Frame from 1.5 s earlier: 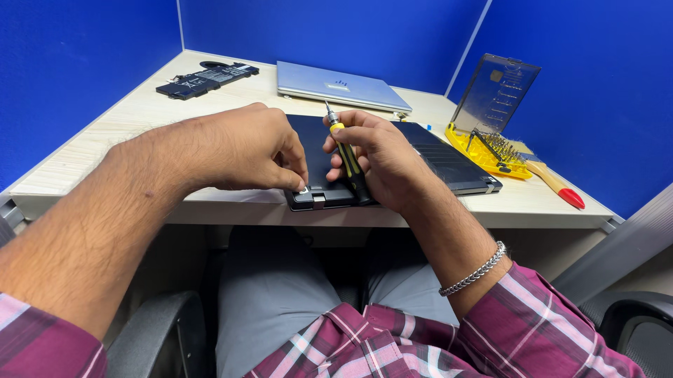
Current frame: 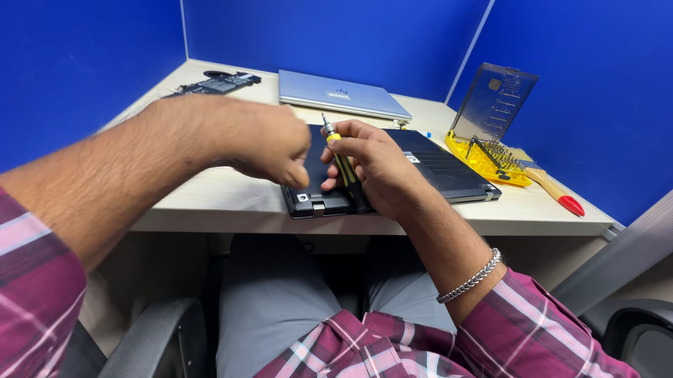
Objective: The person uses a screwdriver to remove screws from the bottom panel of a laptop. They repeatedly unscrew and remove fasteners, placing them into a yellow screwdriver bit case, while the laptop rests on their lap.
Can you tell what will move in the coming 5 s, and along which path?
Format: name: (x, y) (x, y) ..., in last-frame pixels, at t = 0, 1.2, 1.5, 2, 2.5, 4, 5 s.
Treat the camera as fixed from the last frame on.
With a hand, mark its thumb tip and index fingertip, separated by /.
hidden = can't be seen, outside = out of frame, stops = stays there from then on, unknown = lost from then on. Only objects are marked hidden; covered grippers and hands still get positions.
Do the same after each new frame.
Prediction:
yellow and black screwdriver: (344, 166) (437, 149) (444, 149) (456, 155) (458, 146) (403, 138) (393, 143)
short black screw: hidden hidden hidden hidden (380, 109) (366, 126) (356, 131)
left hand: (291, 182)/(259, 177) (371, 159)/(374, 156) (396, 173)/(396, 167) (409, 151)/(405, 157) (378, 106)/(381, 119) (361, 112)/(365, 119) (352, 116)/(353, 126)
right hand: (328, 143)/(323, 135) (416, 159)/(419, 157) (425, 155)/(423, 155) (441, 153)/(429, 137) (430, 151)/(431, 147) (382, 114)/(380, 126) (372, 123)/(371, 133)

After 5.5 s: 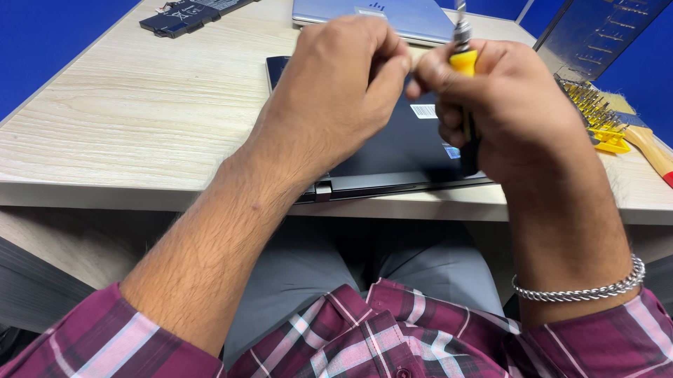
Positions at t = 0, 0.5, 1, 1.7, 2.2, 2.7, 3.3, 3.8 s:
yellow and black screwdriver: (465, 84) (463, 101) (503, 105) (624, 68) (659, 101) (627, 108) (632, 103) (627, 96)
longer black screw: (420, 98) (419, 126) stops
left hand: (402, 56)/(403, 70) (390, 116)/(386, 112) (424, 87)/(424, 84) (530, 85)/(515, 105) (502, 118)/(495, 116) (522, 110)/(516, 108) (516, 118)/(509, 114) (546, 100)/(543, 97)
right hand: (420, 67)/(417, 80) (423, 114)/(426, 115) (503, 82)/(476, 51) (583, 97)/(548, 78) (616, 97)/(618, 98) (585, 110)/(602, 108) (585, 108)/(600, 104) (614, 91)/(604, 101)

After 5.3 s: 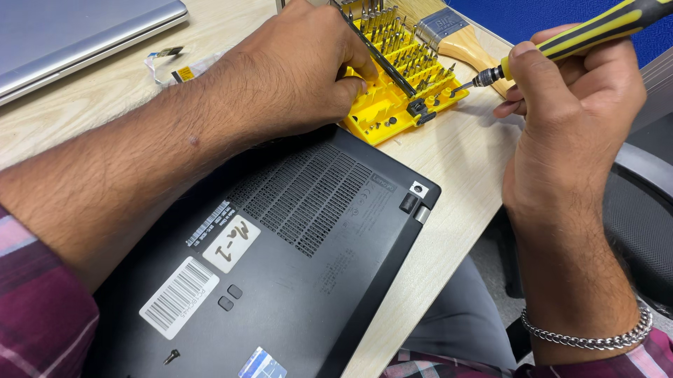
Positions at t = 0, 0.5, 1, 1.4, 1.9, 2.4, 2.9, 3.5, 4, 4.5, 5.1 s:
yellow and black screwdriver: (568, 44) (571, 38) (586, 37) (595, 33) (537, 9) outside hidden hidden hidden hidden hidden
small silver screw: hidden hidden hidden hidden hidden (241, 43) outside hidden hidden outside outside
left hand: (348, 86)/(364, 71) (329, 54)/(333, 42) (322, 67)/(317, 57) (328, 60)/(318, 54) (364, 60)/(352, 62) (171, 53)/(172, 22) outside unknown
right hand: (521, 59)/(538, 47) (523, 58)/(538, 46) (537, 57)/(550, 48) (542, 54)/(559, 38) (560, 21)/(537, 13) (409, 1)/(370, 6) (83, 70)/(85, 15) unknown

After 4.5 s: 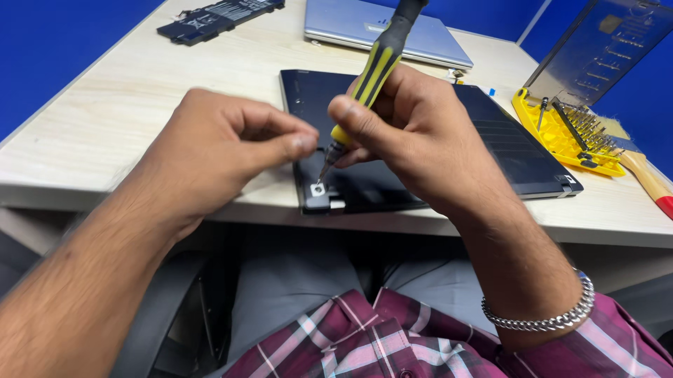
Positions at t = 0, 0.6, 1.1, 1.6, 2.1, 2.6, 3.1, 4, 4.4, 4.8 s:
yellow and black screwdriver: (370, 82) (357, 96) (341, 105) (336, 104) (330, 102) (332, 98) (331, 100) (332, 106) (337, 97) (343, 99)
small silver screw: (319, 186) (320, 190) (317, 198) (311, 199) (318, 197) (319, 194) (318, 196) (309, 196) (311, 189) (315, 189)
left hand: (310, 144)/(310, 139) (310, 151)/(310, 145) (307, 176)/(314, 161) (329, 169)/(333, 173) (321, 152)/(319, 119) (329, 129)/(346, 114) (330, 131)/(334, 115) (335, 148)/(331, 122) (344, 144)/(331, 114) (338, 144)/(338, 110)
right hand: (344, 106)/(347, 112) (333, 118)/(344, 121) (314, 145)/(321, 121) (351, 54)/(345, 1) (310, 69)/outside (317, 67)/outside (316, 60)/outside (298, 52)/(347, 13) (307, 59)/(361, 5) (317, 50)/(375, 15)

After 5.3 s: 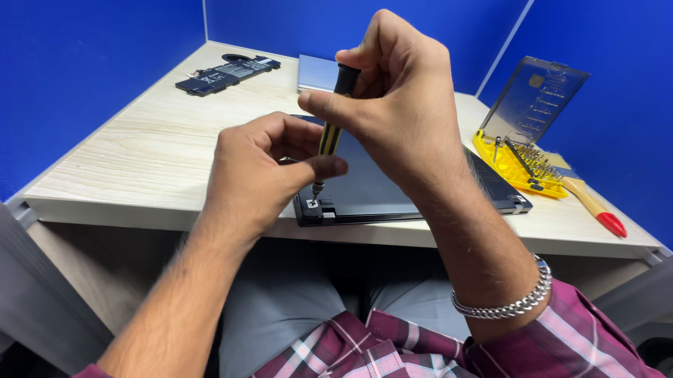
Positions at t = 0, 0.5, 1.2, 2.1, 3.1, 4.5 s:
yellow and black screwdriver: (331, 134) (327, 135) (325, 136) (315, 133) (300, 133) (324, 138)
small silver screw: (312, 203) (314, 205) (309, 207) stops
left hand: (331, 167)/(326, 143) (330, 165)/(320, 149) (318, 167)/(325, 160) (291, 225)/(306, 219) (298, 223)/(300, 213) (303, 227)/(302, 217)
right hand: (310, 92)/(358, 73) (302, 98)/(342, 73) (301, 102)/(343, 76) (308, 99)/(328, 69) (283, 104)/(315, 72) (293, 92)/(348, 79)

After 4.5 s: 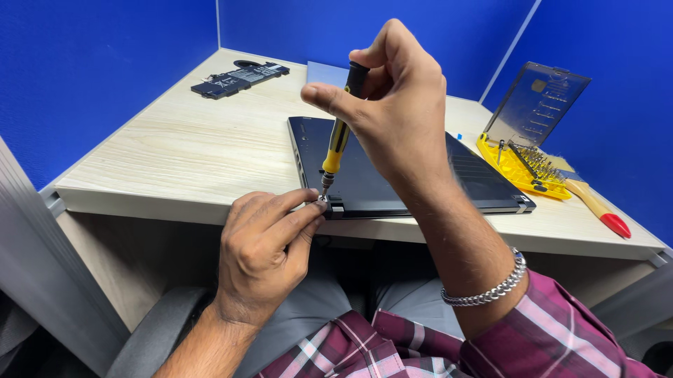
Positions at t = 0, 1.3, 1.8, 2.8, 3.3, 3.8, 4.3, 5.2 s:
left hand: (319, 216)/(319, 206) (346, 158)/(331, 97) (342, 162)/(336, 101) (342, 161)/(339, 133) (335, 160)/(344, 135) (338, 166)/(337, 136) (337, 171)/(343, 138) (355, 172)/(342, 141)
right hand: (311, 89)/(363, 76) (347, 69)/(350, 64) (344, 77)/(344, 63) (352, 83)/(354, 62) (352, 92)/(347, 70) (346, 89)/(345, 70) (346, 90)/(343, 68) (352, 90)/(352, 69)

